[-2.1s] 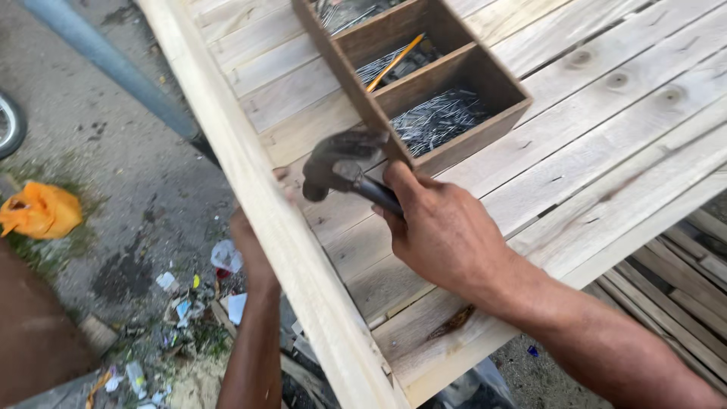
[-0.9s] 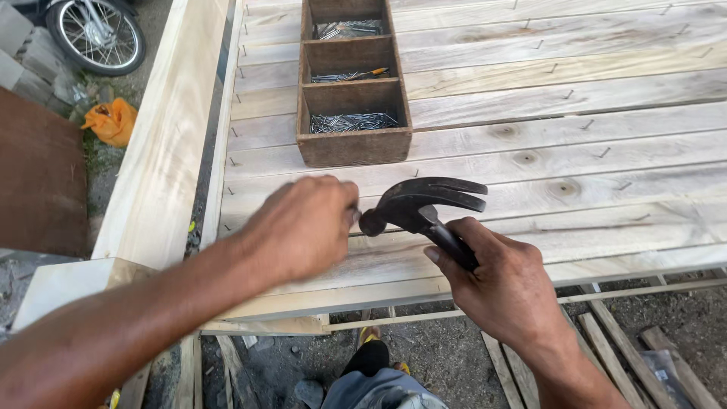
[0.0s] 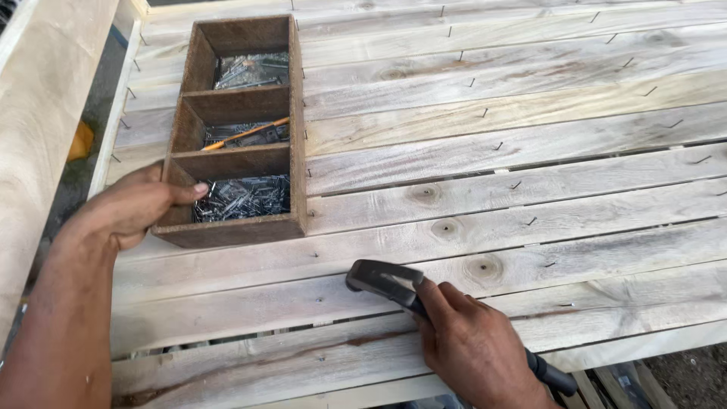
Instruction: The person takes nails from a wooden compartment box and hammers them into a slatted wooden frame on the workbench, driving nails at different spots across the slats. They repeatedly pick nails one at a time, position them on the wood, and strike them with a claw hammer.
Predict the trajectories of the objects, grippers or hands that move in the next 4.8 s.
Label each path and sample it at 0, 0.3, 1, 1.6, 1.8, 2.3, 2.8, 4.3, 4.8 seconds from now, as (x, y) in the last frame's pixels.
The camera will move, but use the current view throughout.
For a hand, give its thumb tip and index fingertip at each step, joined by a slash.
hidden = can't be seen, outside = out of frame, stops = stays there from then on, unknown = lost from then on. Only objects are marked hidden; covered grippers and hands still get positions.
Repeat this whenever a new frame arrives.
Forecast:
claw hammer: (409, 293) (397, 292) (402, 290) outside outside outside outside outside outside
wooden compartment box of nails: (239, 134) (239, 131) (250, 150) (714, 281) outside outside outside outside outside
left hand: (208, 183)/(204, 175) (191, 196)/(195, 187) (188, 244)/(205, 195) (627, 379)/(623, 299) outside outside outside outside outside
right hand: (422, 316)/(422, 282) (405, 311)/(403, 272) (384, 321)/(397, 275) outside outside outside outside outside outside

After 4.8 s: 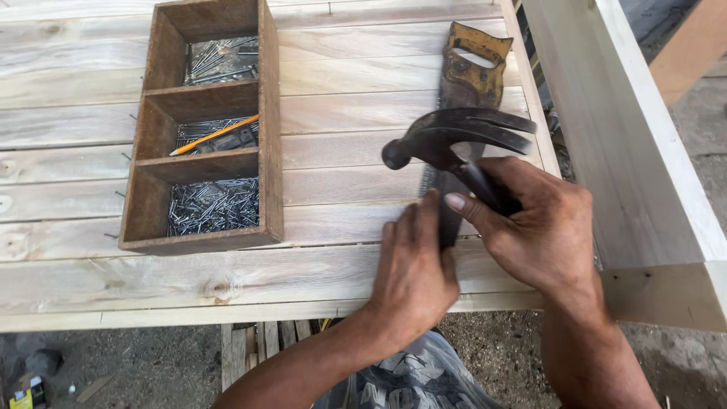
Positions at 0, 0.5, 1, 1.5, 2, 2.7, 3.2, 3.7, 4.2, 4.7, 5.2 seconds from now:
claw hammer: (468, 165) (468, 171) (367, 224) (342, 207) (339, 201) (343, 195) (424, 276) (433, 283) (424, 278) (429, 282) (441, 293)
hand saw with yellow handle: (457, 142) (500, 153) (524, 162) stops
small steel nail: hidden hidden hidden hidden hidden (247, 214) (325, 278) (341, 276) (342, 275) (344, 278) (346, 280)
left hand: (438, 250)/(423, 194) (446, 260)/(457, 239) (203, 203)/(227, 199) (255, 196)/(254, 199) (247, 199)/(253, 199) (267, 223)/(271, 218) (338, 284)/(341, 280) (348, 278)/(352, 272) (353, 275)/(357, 268) (348, 281)/(355, 274) (354, 283)/(357, 279)
right hand: (454, 198)/(472, 172) (453, 205)/(471, 176) (361, 253)/(380, 215) (334, 231)/(356, 228) (338, 229)/(359, 209) (360, 224)/(368, 222) (425, 294)/(435, 279) (432, 302)/(444, 285) (430, 296)/(439, 282) (440, 306)/(454, 292) (447, 323)/(458, 299)

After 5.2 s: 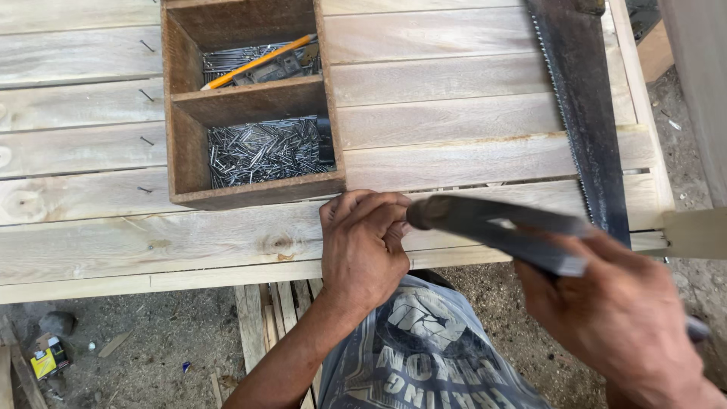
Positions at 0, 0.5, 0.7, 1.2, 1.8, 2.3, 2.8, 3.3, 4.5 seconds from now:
claw hammer: (511, 233) (579, 233) (490, 233) (465, 191) (432, 138) (427, 147) (422, 142) (436, 139) (485, 174)
small steel nail: (407, 224) (414, 221) (410, 224) (408, 216) (406, 205) stops
small steel nail: hidden hidden hidden hidden hidden hidden (336, 119) (303, 78) (399, 165)
left hand: (406, 228)/(409, 223) (408, 227)/(413, 222) (407, 229)/(412, 225) (339, 212)/(345, 186) (288, 134)/(283, 138) (295, 137)/(293, 144) (333, 123)/(342, 117) (309, 89)/(310, 84) (397, 167)/(400, 161)
right hand: (520, 263)/(530, 239) (560, 254)/(570, 227) (537, 261)/(531, 235) (467, 217)/(480, 171) (440, 159)/(451, 144) (434, 172)/(440, 132) (439, 165)/(447, 142) (446, 164)/(455, 155) (484, 196)/(496, 164)

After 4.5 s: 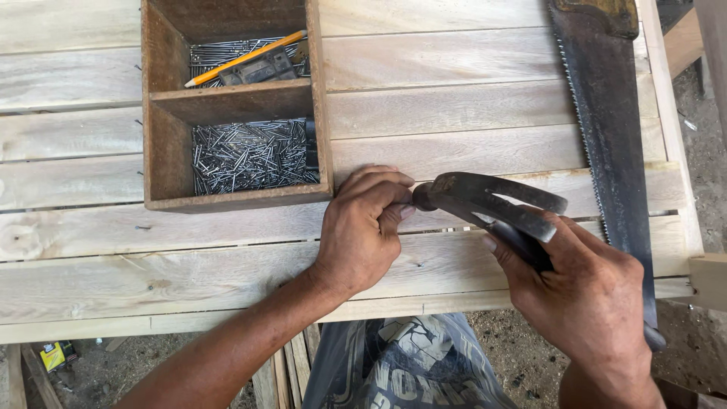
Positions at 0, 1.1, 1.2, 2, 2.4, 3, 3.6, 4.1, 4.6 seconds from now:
claw hammer: (500, 220) (535, 229) (543, 231) (572, 233) (584, 238) (461, 237) (583, 232) (607, 246) outside
left hand: (406, 207)/(410, 201) (401, 213)/(407, 206) (401, 212)/(407, 207) (397, 212)/(407, 206) (399, 211)/(405, 207) (397, 217)/(404, 196) (501, 220)/(493, 154) (498, 229)/(496, 184) (476, 223)/(492, 182)
right hand: (498, 244)/(512, 211) (546, 257)/(546, 224) (543, 259)/(542, 224) (535, 252)/(553, 231) (563, 274)/(573, 250) (493, 265)/(492, 220) (573, 260)/(598, 238) (592, 262)/(630, 239) (704, 264)/(722, 274)

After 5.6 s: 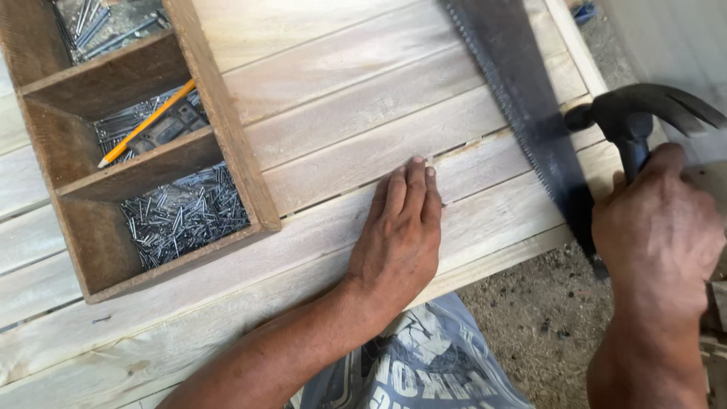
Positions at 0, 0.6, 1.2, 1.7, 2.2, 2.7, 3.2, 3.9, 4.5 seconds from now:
claw hammer: (634, 139) (508, 169) (446, 176) (447, 193) (452, 188) (415, 191) (385, 175) (375, 193) (371, 201)
left hand: (426, 216)/(427, 170) (355, 254)/(360, 217) (346, 264)/(325, 242) (370, 235)/(340, 215) (369, 231)/(353, 227) (367, 232)/(345, 220) (193, 209)/(193, 215) (200, 218)/(199, 209) (195, 189)/(202, 183)
right hand: (633, 186)/(669, 183) (516, 189)/(536, 163) (452, 194)/(458, 168) (450, 194)/(446, 171) (461, 205)/(469, 185) (422, 208)/(427, 181) (389, 200)/(389, 161) (383, 218)/(383, 175) (376, 223)/(379, 183)

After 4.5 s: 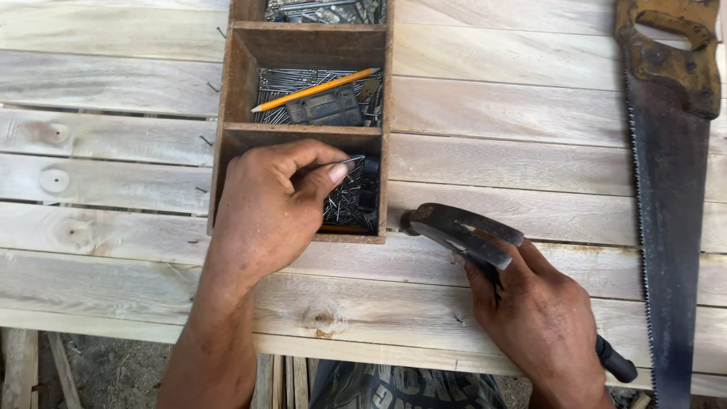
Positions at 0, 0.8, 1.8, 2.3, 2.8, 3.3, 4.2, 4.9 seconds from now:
claw hammer: (471, 245) (476, 241) (466, 235) (570, 195) (564, 210) (567, 241) (564, 247) (544, 203)
wooden compartment box of nails: (309, 91) (309, 91) (300, 51) stops
small steel nail: (346, 160) hidden (343, 108) (438, 158) (454, 206) (458, 209) stops
left hand: (345, 172)/(349, 167) (330, 160)/(343, 131) (346, 109)/(349, 93) (442, 160)/(450, 147) (453, 210)/(456, 209) (455, 209)/(463, 210) (456, 211)/(460, 210) (452, 209)/(475, 182)
right hand: (467, 267)/(486, 234) (487, 277)/(512, 245) (478, 276)/(499, 256) (561, 252)/(590, 260) (567, 257)/(586, 252) (560, 270)/(576, 254) (566, 286)/(593, 288) (543, 236)/(574, 224)

